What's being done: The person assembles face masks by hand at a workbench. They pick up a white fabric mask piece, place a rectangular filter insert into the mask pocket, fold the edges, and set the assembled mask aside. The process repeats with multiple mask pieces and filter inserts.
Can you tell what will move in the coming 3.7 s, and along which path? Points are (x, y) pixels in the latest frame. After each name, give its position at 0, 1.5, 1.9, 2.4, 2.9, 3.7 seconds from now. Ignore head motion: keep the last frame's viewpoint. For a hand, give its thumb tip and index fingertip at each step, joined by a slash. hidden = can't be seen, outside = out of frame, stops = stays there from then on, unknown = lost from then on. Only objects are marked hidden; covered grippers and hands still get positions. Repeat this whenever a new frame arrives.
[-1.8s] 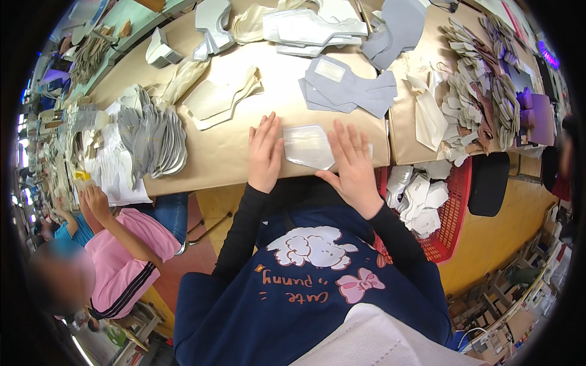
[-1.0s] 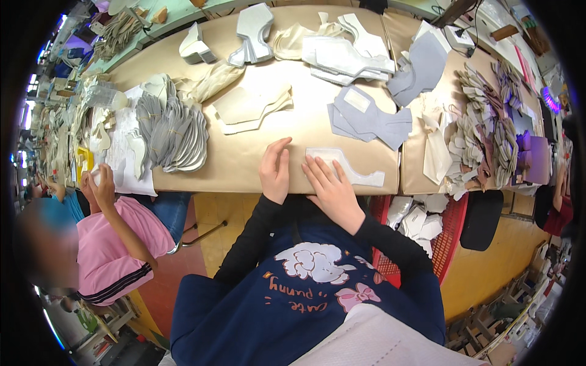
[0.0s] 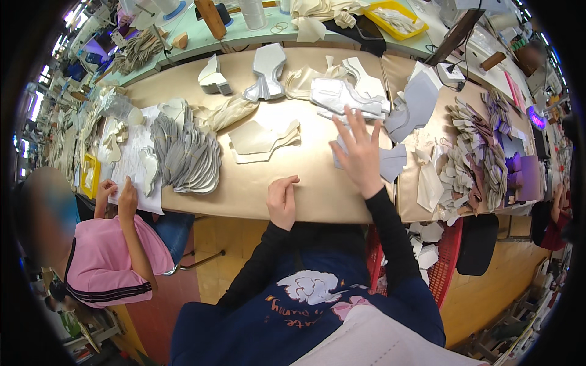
grey fabric mask piece with patch: (375, 157) hidden (320, 191) stops
left hand: (289, 184)/(295, 177) (271, 145)/(266, 137) (282, 138)/(278, 129) (269, 128)/(268, 123) (267, 131)/(269, 125) (279, 137)/(279, 133)

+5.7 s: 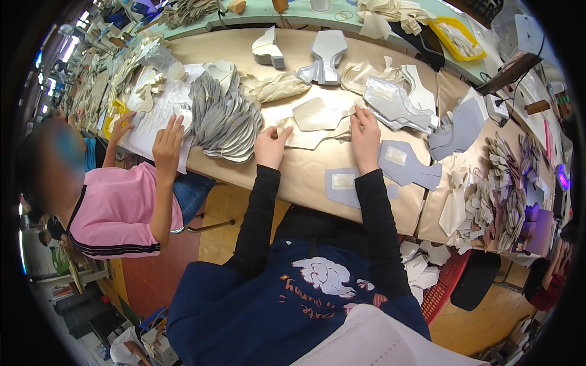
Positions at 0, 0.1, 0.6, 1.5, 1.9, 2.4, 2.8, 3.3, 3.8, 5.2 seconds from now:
cream fabric insert: hidden hidden hidden hidden hidden hidden (316, 118) (318, 117) (317, 117) (370, 193)
bunch of cream fabric inserts: (309, 136) (306, 139) (300, 156) (311, 136) (314, 151) (316, 119) (316, 121) (320, 118) stops
left hand: (287, 134)/(277, 133) (288, 139)/(275, 142) (284, 163)/(272, 142) (300, 144)/(299, 133) (303, 147)/(306, 130) (303, 109)/(300, 101) (287, 124)/(285, 118) (289, 118)/(292, 115) (291, 119)/(291, 114) (365, 211)/(373, 179)
right hand: (352, 118)/(355, 107) (351, 116)/(354, 104) (349, 117)/(353, 104) (323, 141)/(325, 126) (330, 142)/(322, 135) (322, 134)/(321, 116) (318, 134)/(317, 123) (299, 118)/(301, 116) (301, 121)/(303, 119) (372, 204)/(373, 197)

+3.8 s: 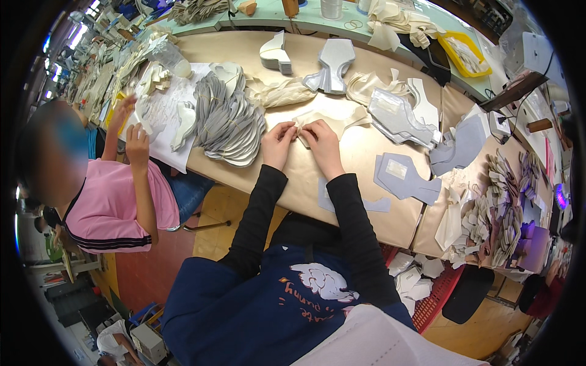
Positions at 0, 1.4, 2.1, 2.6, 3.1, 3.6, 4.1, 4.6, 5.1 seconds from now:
grey fabric mask piece with patch: (343, 197) (343, 197) (347, 198) (356, 205) (358, 208) (358, 208) (358, 208) (358, 208) (361, 214)
cream fabric insert: (320, 128) (368, 209) (378, 226) (360, 219) (356, 213) stops
left hand: (294, 128)/(295, 123) (363, 226)/(372, 195) (324, 194)/(328, 184) (335, 210)/(342, 200) (330, 198)/(333, 190) (329, 200)/(332, 195) (334, 205)/(336, 199) (334, 209)/(340, 194) (334, 207)/(340, 192)
right hand: (304, 132)/(306, 130) (369, 220)/(371, 213) (385, 229)/(386, 223) (368, 225)/(367, 216) (359, 217)/(359, 209) (359, 217)/(359, 209) (359, 216)/(359, 208) (360, 214)/(360, 203) (374, 221)/(375, 211)

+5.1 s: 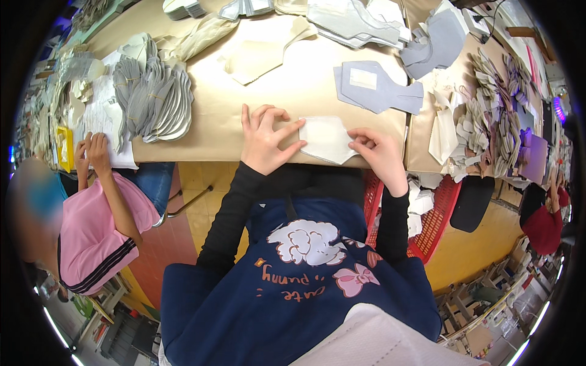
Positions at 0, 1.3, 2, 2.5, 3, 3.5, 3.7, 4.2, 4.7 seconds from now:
grey fabric mask piece with patch: (334, 141) (327, 139) (325, 136) (332, 140) (330, 137) (363, 126) (406, 33) (349, 18) (349, 18)
grey fabric mask piece with patch: (375, 88) (375, 88) (375, 88) (375, 88) (375, 88) (375, 88) (375, 88) (379, 98) (333, 115)
cream fabric insert: (331, 140) (324, 137) (322, 135) (331, 140) (327, 137) (360, 126) (402, 31) (346, 16) (346, 16)
left hand: (301, 141)/(302, 122) (334, 160)/(355, 148) (338, 160)/(364, 146) (329, 147)/(344, 122) (275, 116)/(279, 96) (241, 103)/(244, 94) (248, 103)/(251, 96) (255, 105)/(259, 100) (234, 84)/(231, 74)
right hand: (353, 145)/(350, 133) (376, 149)/(384, 126) (366, 162)/(389, 136) (369, 163)/(400, 138) (312, 161)/(303, 133) (364, 145)/(351, 130) (381, 57)/(379, 38) (349, 112)/(356, 84) (328, 131)/(327, 115)

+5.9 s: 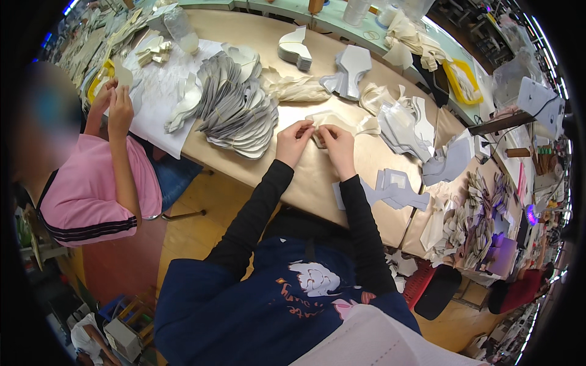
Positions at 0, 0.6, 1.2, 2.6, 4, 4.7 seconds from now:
cream fabric insert: (328, 126) (326, 128) (409, 184) (383, 218) (342, 199) (342, 197)
left hand: (312, 129)/(311, 122) (310, 127)/(310, 119) (320, 139)/(317, 127) (323, 196)/(333, 183) (312, 191)/(316, 183) (320, 199)/(324, 187)
right hand: (321, 128)/(319, 129) (337, 132)/(332, 135) (424, 195)/(421, 187) (386, 218)/(390, 205) (341, 199)/(340, 187) (341, 198)/(340, 186)

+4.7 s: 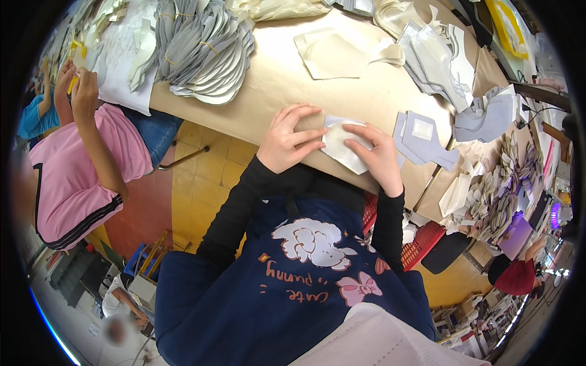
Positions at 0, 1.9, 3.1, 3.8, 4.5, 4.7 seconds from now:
grey fabric mask piece with patch: (352, 140) (351, 143) (350, 142) (346, 141) (353, 145) (347, 157)
left hand: (319, 144)/(325, 130) (349, 162)/(360, 135) (382, 166)/(391, 151) (378, 164)/(392, 149) (331, 148)/(343, 117) (329, 154)/(338, 116)
right hand: (347, 143)/(346, 127) (390, 166)/(390, 154) (393, 167)/(397, 155) (373, 182)/(393, 156) (370, 169)/(388, 145) (380, 168)/(400, 142)

